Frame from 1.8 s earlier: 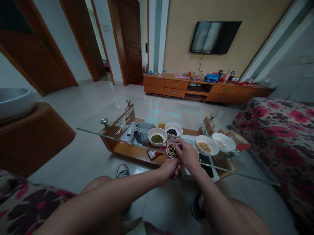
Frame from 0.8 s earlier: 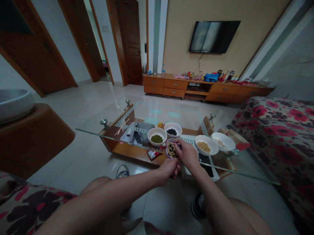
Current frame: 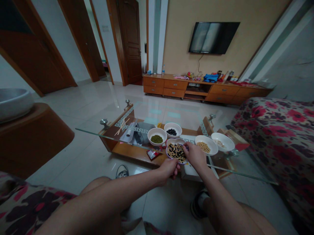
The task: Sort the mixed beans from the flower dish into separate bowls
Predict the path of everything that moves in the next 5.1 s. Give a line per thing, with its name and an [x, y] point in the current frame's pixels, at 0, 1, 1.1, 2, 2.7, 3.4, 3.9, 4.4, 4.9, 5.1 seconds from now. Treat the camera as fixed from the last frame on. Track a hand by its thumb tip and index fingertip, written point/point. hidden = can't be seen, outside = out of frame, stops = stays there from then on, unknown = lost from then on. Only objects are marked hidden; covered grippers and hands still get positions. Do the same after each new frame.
small blue tweezers: [186, 146] [186, 146] [186, 146] [175, 144] [182, 145] [190, 147] [192, 149] [191, 150] [191, 149] [189, 148]
right hand: [184, 146]/[184, 147] [183, 145]/[184, 146] [183, 145]/[184, 146] [172, 143]/[170, 143] [178, 144]/[177, 143] [187, 146]/[188, 148] [190, 148]/[190, 149] [189, 149]/[190, 151] [188, 148]/[189, 149] [185, 146]/[185, 148]

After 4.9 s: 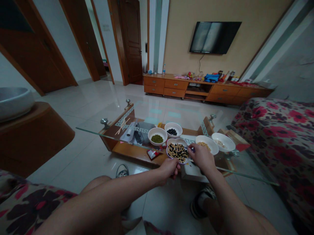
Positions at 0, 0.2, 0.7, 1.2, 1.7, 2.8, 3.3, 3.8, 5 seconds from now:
small blue tweezers: [192, 149] [189, 148] [179, 144] [175, 145] [176, 145] [185, 151] [181, 151] [181, 151] [184, 150]
right hand: [188, 148]/[189, 149] [186, 146]/[186, 148] [176, 143]/[174, 142] [172, 143]/[170, 143] [173, 144]/[171, 142] [182, 150]/[182, 151] stops

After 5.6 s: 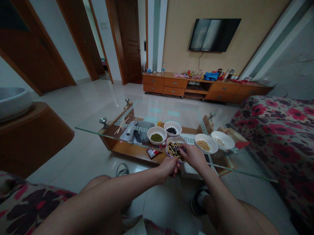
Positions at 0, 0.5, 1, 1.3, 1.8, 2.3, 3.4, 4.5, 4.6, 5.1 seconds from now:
small blue tweezers: [183, 149] [192, 145] [213, 144] [196, 148] [187, 151] [180, 150] [179, 149] [179, 149] [179, 149] [192, 145]
right hand: [181, 149]/[180, 149] [189, 145]/[188, 144] [210, 143]/[212, 143] [192, 147]/[192, 147] [184, 152]/[183, 152] [178, 150]/[177, 150] [178, 150]/[178, 149] [177, 149]/[177, 149] [177, 149]/[177, 149] [188, 144]/[188, 144]

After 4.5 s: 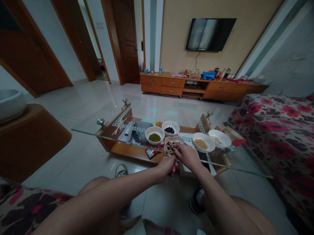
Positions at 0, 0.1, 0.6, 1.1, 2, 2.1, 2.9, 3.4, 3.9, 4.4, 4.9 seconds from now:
small blue tweezers: [177, 148] [177, 148] [189, 143] [211, 142] [189, 150] [188, 150] [186, 151] [185, 151] [182, 146] [172, 142] [183, 144]
right hand: [175, 148]/[176, 149] [175, 149]/[175, 149] [186, 143]/[186, 143] [208, 140]/[209, 141] [186, 151]/[186, 152] [186, 151]/[185, 152] [183, 152]/[183, 153] [183, 152]/[182, 153] [178, 146]/[177, 145] [169, 141]/[167, 140] [179, 143]/[178, 143]

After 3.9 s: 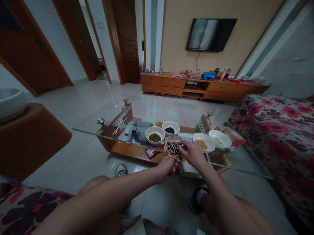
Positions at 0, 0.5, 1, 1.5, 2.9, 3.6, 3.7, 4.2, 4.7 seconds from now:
small blue tweezers: [183, 146] [172, 142] [183, 144] [190, 151] [189, 149] [211, 142] [211, 142] [194, 148] [188, 151]
right hand: [179, 146]/[177, 145] [169, 141]/[168, 140] [179, 143]/[178, 143] [187, 151]/[187, 153] [186, 149]/[185, 150] [209, 139]/[209, 140] [208, 139]/[208, 140] [191, 148]/[190, 148] [187, 152]/[186, 153]

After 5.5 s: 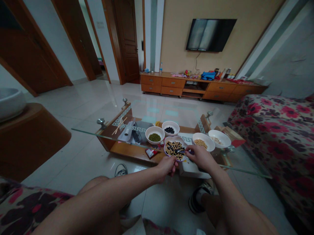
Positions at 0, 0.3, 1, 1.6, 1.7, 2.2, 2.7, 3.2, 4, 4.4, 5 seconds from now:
small blue tweezers: [188, 151] [188, 151] [174, 142] [175, 141] [177, 141] [186, 148] [187, 151] [186, 151] [188, 147] [208, 140] [203, 141]
right hand: [186, 152]/[185, 153] [186, 151]/[185, 152] [170, 141]/[168, 140] [171, 141]/[169, 139] [174, 141]/[173, 139] [183, 149]/[182, 150] [186, 151]/[185, 152] [184, 152]/[183, 152] [186, 147]/[184, 148] [206, 139]/[206, 140] [201, 140]/[202, 141]

